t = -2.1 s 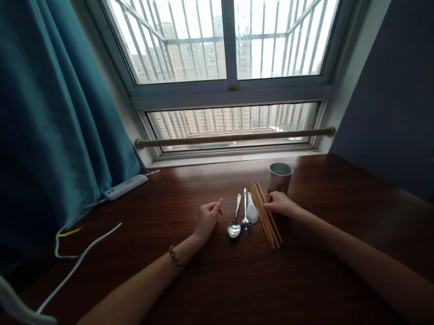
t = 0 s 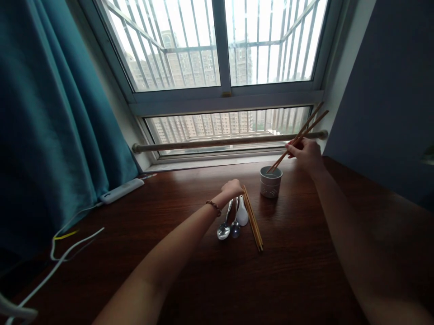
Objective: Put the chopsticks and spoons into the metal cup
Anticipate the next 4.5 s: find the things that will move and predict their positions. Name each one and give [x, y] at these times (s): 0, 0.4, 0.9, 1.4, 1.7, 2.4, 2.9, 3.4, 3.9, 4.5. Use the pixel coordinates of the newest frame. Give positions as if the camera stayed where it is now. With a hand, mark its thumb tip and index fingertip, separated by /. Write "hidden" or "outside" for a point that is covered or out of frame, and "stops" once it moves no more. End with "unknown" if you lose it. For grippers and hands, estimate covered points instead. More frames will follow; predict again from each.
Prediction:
first pair of wooden chopsticks: [297, 140] [287, 152] [286, 160] [287, 159] stops
second pair of wooden chopsticks: [252, 219] [252, 219] [252, 219] [251, 218] [254, 201] [272, 131] [274, 148] [276, 155] [269, 154] [269, 154]
third pair of wooden chopsticks: [255, 218] [255, 218] [255, 218] [255, 218] [255, 218] [255, 218] [255, 218] [255, 218] [254, 218] [264, 179]
left hand: [244, 190]/[240, 190] [248, 189]/[244, 191] [250, 187]/[247, 190] [251, 182]/[249, 185] [250, 168]/[248, 172] [268, 115]/[265, 116] [269, 130]/[268, 134] [269, 147]/[267, 150] [239, 180]/[238, 182] [220, 190]/[220, 193]
right hand: [285, 146]/[288, 145] [277, 160]/[278, 159] [276, 163]/[278, 164] [281, 158]/[288, 159] [287, 154]/[298, 160] [290, 156]/[299, 164] [290, 157]/[298, 163] [286, 165]/[296, 168] [250, 202]/[252, 201] [261, 173]/[264, 176]

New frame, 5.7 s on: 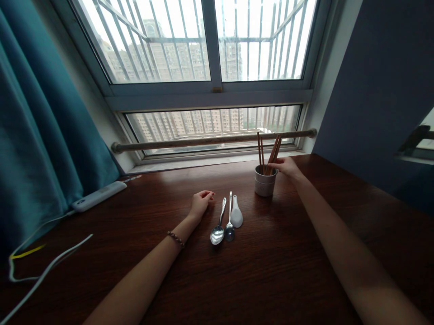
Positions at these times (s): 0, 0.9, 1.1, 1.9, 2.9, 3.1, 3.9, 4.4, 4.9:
left hand: [212, 191]/[212, 195] [213, 192]/[213, 195] [213, 192]/[213, 195] [212, 192]/[213, 195] [213, 192]/[213, 195] [213, 193]/[213, 196] [215, 194]/[214, 197] [223, 208]/[217, 214] [223, 207]/[219, 214]
right hand: [269, 163]/[270, 163] [265, 168]/[265, 163] [272, 156]/[283, 148] [249, 177]/[262, 156] [248, 181]/[254, 166] [250, 181]/[253, 167] [254, 181]/[251, 167] [234, 200]/[243, 204] [233, 205]/[242, 209]

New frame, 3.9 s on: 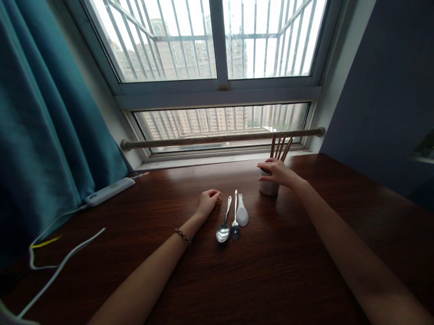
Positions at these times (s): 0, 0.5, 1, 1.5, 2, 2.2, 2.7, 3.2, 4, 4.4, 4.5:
large steel spoon: [225, 222] [225, 221] [223, 221] [223, 162] [269, 157] [268, 159] [266, 162] [269, 163] [272, 160] stops
white ceramic soup spoon: [242, 212] [242, 212] [244, 213] [246, 213] [247, 213] [247, 213] [247, 213] [255, 216] [279, 161] [269, 166] [269, 168]
left hand: [221, 192]/[220, 195] [229, 206]/[223, 212] [229, 205]/[225, 212] [220, 157]/[219, 161] [270, 156]/[268, 156] [267, 159]/[266, 157] [263, 160]/[262, 161] [266, 159]/[264, 160] [234, 196]/[230, 202] [237, 205]/[231, 211] [238, 206]/[231, 212]
right hand: [260, 179]/[258, 166] [240, 198]/[249, 203] [239, 204]/[248, 207] [238, 204]/[248, 207] [239, 206]/[248, 206] [239, 206]/[248, 206] [240, 206]/[247, 206] [243, 208]/[248, 203] [279, 154]/[282, 159] [269, 168]/[276, 173] [268, 172]/[275, 176]

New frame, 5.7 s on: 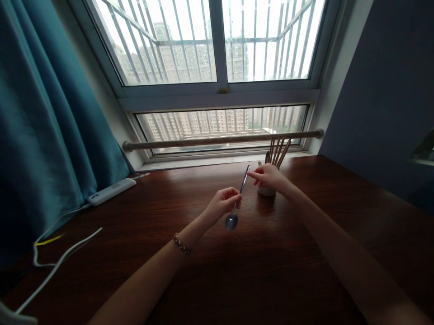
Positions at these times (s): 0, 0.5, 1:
slim steel spoon: [237, 200] [281, 153] [275, 160]
left hand: [242, 195]/[241, 201] [227, 182]/[229, 186] [224, 183]/[220, 197]
right hand: [247, 173]/[252, 182] [296, 133]/[291, 143] [275, 150]/[280, 157]

